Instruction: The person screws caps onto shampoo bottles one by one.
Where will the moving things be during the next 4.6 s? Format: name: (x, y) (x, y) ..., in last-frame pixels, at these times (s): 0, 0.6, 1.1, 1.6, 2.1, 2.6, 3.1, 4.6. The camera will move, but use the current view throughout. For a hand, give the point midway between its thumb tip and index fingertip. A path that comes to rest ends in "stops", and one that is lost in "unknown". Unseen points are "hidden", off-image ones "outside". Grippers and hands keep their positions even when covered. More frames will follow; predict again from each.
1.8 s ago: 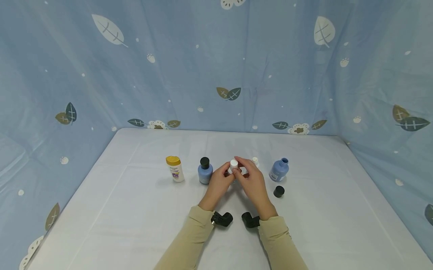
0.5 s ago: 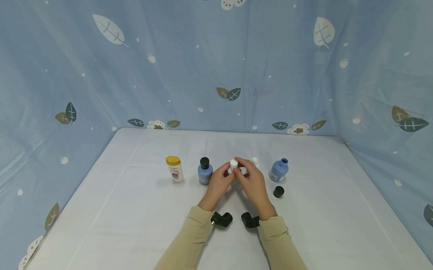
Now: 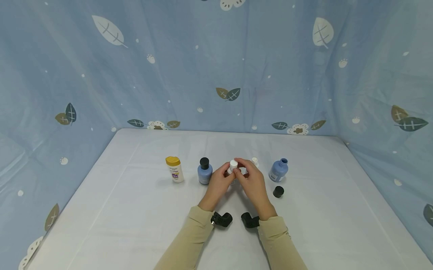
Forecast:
left hand: (236, 170) (236, 170) (237, 168) (237, 167) (238, 163) (237, 157) (247, 154) (258, 160)
right hand: (233, 165) (233, 166) (232, 166) (233, 165) (246, 157) (256, 164) (254, 176) (251, 193)

